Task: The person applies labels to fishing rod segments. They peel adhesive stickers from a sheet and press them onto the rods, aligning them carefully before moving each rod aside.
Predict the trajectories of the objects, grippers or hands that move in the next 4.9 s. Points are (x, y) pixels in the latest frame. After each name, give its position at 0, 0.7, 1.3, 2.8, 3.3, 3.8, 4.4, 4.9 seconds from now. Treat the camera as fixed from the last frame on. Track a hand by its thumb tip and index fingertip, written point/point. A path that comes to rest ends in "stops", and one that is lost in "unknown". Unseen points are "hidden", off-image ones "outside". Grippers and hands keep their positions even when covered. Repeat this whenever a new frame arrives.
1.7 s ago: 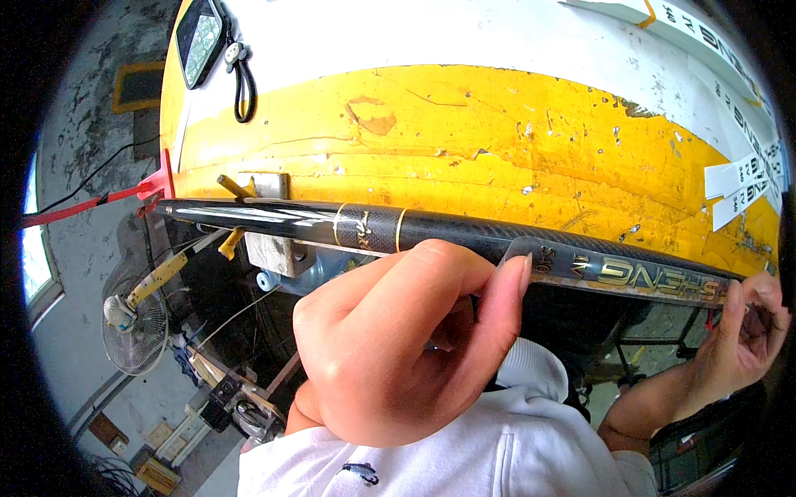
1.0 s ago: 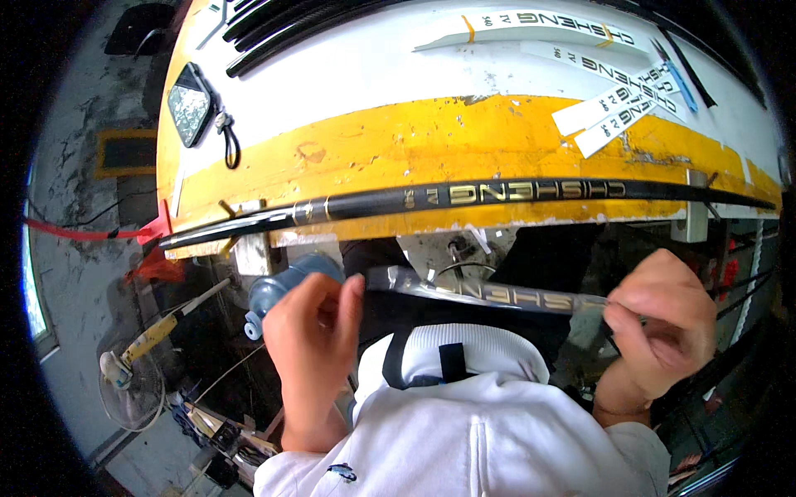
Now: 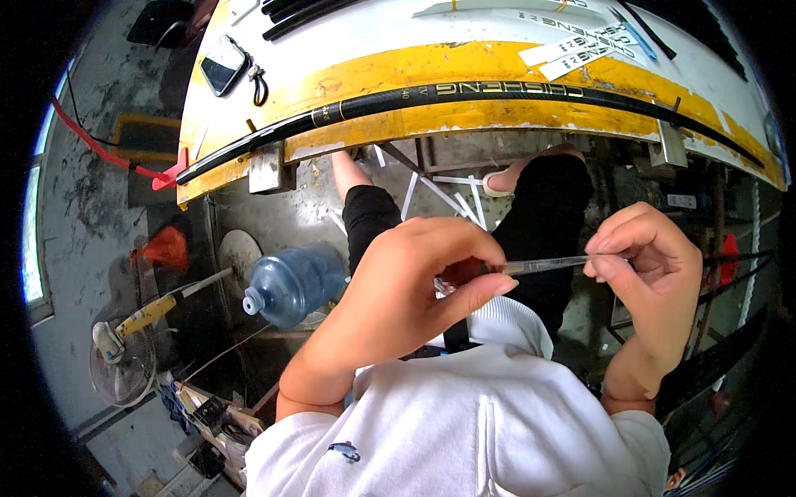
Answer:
clear label strip with gold lettering: (529, 266) (533, 138) (520, 104) (509, 100) stops
left hand: (505, 286)/(491, 270) (494, 139)/(457, 140) (470, 108)/(445, 107) (451, 115)/(429, 112) (447, 117)/(428, 112) (442, 116)/(427, 112) (453, 113)/(429, 114) (452, 113)/(429, 114)
right hand: (595, 260)/(603, 245) (629, 136)/(649, 124) (605, 125)/(614, 93) (597, 123)/(608, 81) (596, 122)/(609, 77) (595, 123)/(609, 75) (591, 122)/(604, 72) (587, 121)/(603, 73)

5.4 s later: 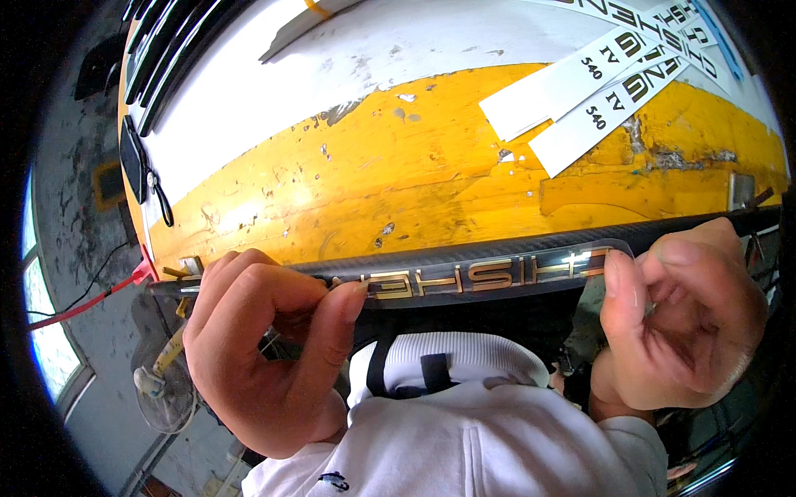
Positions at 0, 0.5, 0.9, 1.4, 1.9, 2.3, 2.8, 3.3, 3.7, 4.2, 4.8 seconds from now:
clear label strip with gold lettering: (448, 280) (448, 279) (448, 279) (452, 274) (452, 273) (450, 279) (449, 276) (451, 275) (455, 273) (471, 270) (456, 272)
left hand: (355, 288)/(312, 316) (345, 295)/(306, 320) (344, 294)/(309, 315) (340, 291)/(310, 315) (343, 291)/(304, 319) (350, 295)/(307, 316) (355, 299)/(308, 315) (385, 294)/(311, 315) (398, 292)/(313, 316) (395, 294)/(319, 311) (397, 300)/(317, 314)
right hand: (620, 261)/(685, 227) (627, 256)/(693, 226) (623, 252)/(693, 224) (650, 295)/(675, 251) (555, 296)/(559, 229) (548, 295)/(556, 228) (565, 290)/(579, 227) (522, 296)/(520, 229) (519, 293)/(531, 224) (476, 295)/(453, 236) (518, 296)/(533, 226)

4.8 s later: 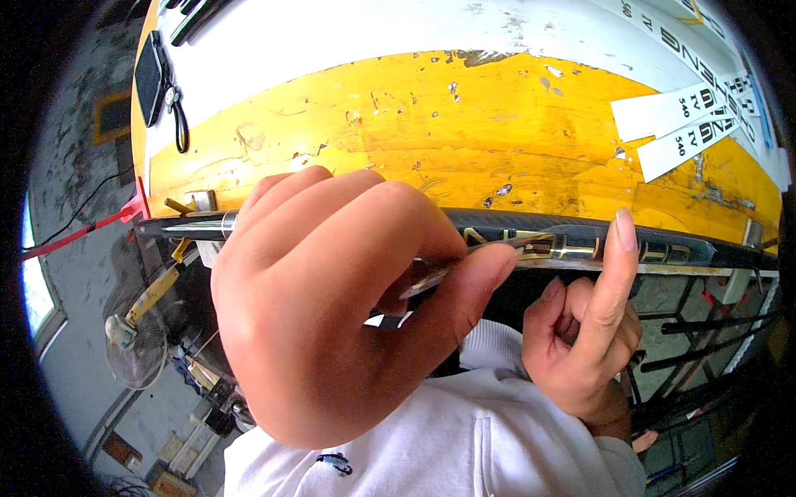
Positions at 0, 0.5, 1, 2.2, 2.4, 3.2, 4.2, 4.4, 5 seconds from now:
clear label strip with gold lettering: (547, 247) (528, 246) (526, 246) (522, 246) (519, 247) (523, 264) (507, 244) (488, 243) (528, 240)
left hand: (496, 266)/(406, 271) (462, 256)/(362, 269) (457, 254)/(356, 272) (453, 259)/(364, 263) (456, 263)/(365, 264) (506, 350)/(382, 307) (451, 290)/(377, 278) (450, 285)/(378, 276) (428, 268)/(369, 262)
right hand: (568, 284)/(615, 219) (565, 278)/(616, 219) (558, 276)/(603, 216) (517, 281)/(528, 218) (519, 278)/(554, 207) (556, 280)/(602, 213) (548, 282)/(555, 206) (536, 284)/(522, 207) (585, 281)/(626, 205)

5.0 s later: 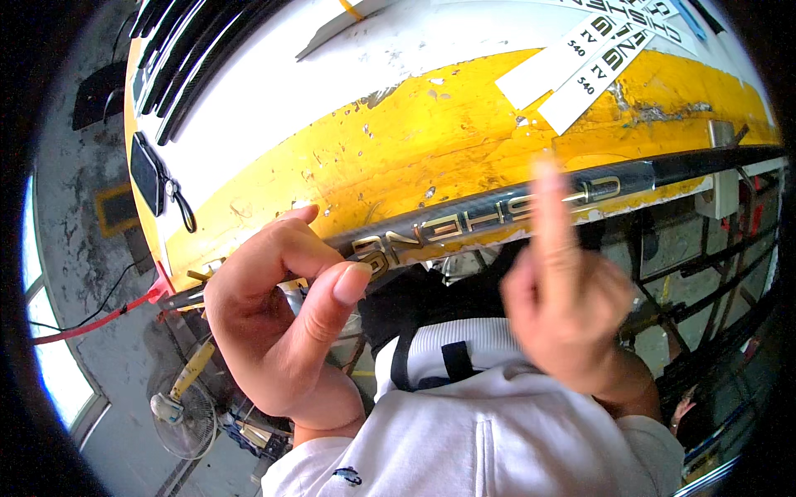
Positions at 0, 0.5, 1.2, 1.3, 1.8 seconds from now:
left hand: (370, 269)/(337, 279) (365, 267)/(339, 278) (372, 253)/(345, 282) (378, 255)/(347, 284) (386, 262)/(352, 286)
right hand: (556, 249)/(550, 165) (606, 234)/(633, 150) (608, 228)/(641, 147) (580, 232)/(608, 149) (521, 256)/(484, 180)

